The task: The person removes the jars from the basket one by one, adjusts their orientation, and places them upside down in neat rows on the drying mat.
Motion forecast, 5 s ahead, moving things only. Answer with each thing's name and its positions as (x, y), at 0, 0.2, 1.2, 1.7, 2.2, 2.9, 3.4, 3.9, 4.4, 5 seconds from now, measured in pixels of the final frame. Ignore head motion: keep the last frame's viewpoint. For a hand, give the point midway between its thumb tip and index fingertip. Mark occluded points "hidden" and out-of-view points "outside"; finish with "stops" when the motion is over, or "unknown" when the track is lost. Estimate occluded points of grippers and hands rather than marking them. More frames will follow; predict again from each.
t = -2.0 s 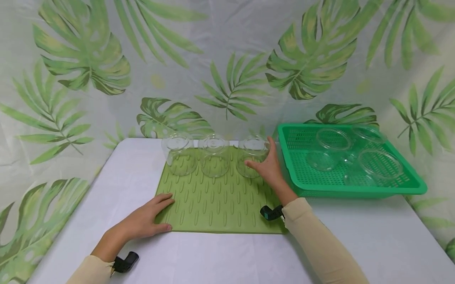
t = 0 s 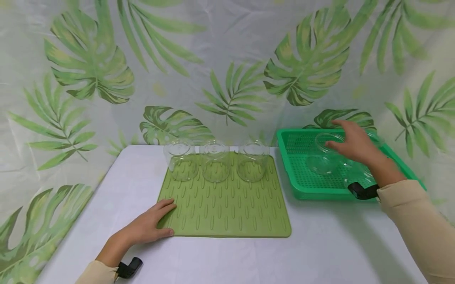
clear plastic jar: (325, 154) (325, 154) (322, 153) (321, 154) (321, 154) (318, 151) (317, 147) (321, 141) (319, 135) (310, 136)
right hand: (330, 132) (330, 133) (331, 142) (331, 144) (331, 145) (327, 142) (327, 137) (332, 131) (325, 128) (319, 130)

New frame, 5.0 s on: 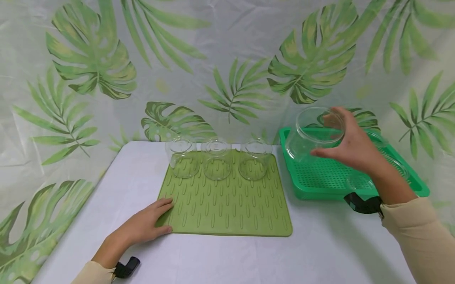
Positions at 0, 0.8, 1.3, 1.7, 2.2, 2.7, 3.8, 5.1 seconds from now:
clear plastic jar: (314, 136) (276, 152) (252, 167) (242, 173) (241, 177) (243, 178) (242, 184) (245, 188)
left hand: (177, 214) (175, 216) (175, 215) (174, 215) (175, 215) (175, 215) (200, 192) (239, 187)
right hand: (323, 130) (282, 148) (258, 165) (244, 175) (239, 180) (243, 179) (241, 186) (237, 188)

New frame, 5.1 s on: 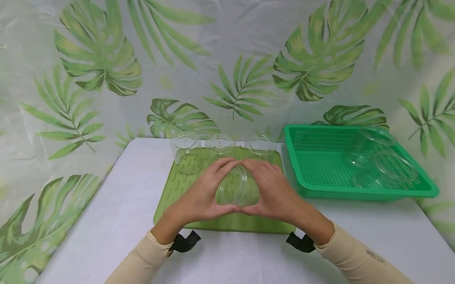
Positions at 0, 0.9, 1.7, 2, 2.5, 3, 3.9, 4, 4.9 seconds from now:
clear plastic jar: (249, 185) (250, 194) (243, 179) (243, 175) (243, 171) (244, 175) (268, 181) (270, 180) (264, 190)
left hand: (242, 184) (234, 193) (220, 174) (219, 171) (222, 169) (224, 175) (174, 199) (169, 199) (167, 210)
right hand: (241, 186) (256, 194) (266, 173) (264, 170) (269, 166) (268, 169) (282, 174) (284, 175) (272, 181)

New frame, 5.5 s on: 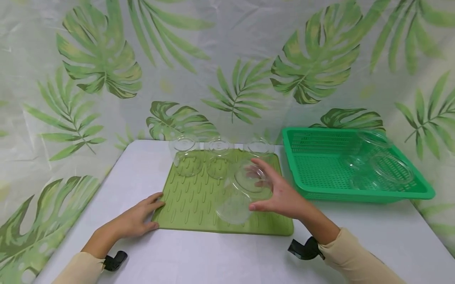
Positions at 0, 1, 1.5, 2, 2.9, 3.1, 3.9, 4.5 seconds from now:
clear plastic jar: (245, 190) (208, 188) (192, 184) (184, 191) (178, 188) stops
right hand: (250, 181) (213, 178) (199, 175) (188, 183) (182, 178) (181, 177) (180, 177) (190, 173)

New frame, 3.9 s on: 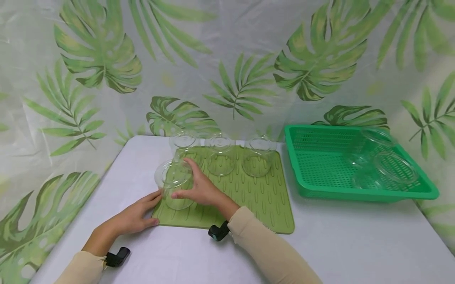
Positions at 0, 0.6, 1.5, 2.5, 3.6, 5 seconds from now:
right hand: (181, 174) (191, 170) (271, 162) (333, 130) (370, 132) (378, 142)

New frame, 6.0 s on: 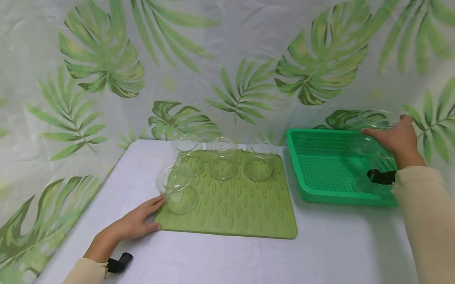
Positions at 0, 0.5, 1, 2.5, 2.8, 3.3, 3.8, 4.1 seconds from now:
clear plastic jar: (372, 134) (366, 125) (359, 126) (302, 154) (299, 156) (287, 160) (267, 167) (261, 171)
left hand: (168, 210) (168, 211) (169, 212) (170, 213) (166, 209) (134, 172) (184, 161) (224, 170)
right hand: (386, 121) (376, 112) (367, 114) (305, 155) (301, 157) (288, 160) (269, 168) (262, 172)

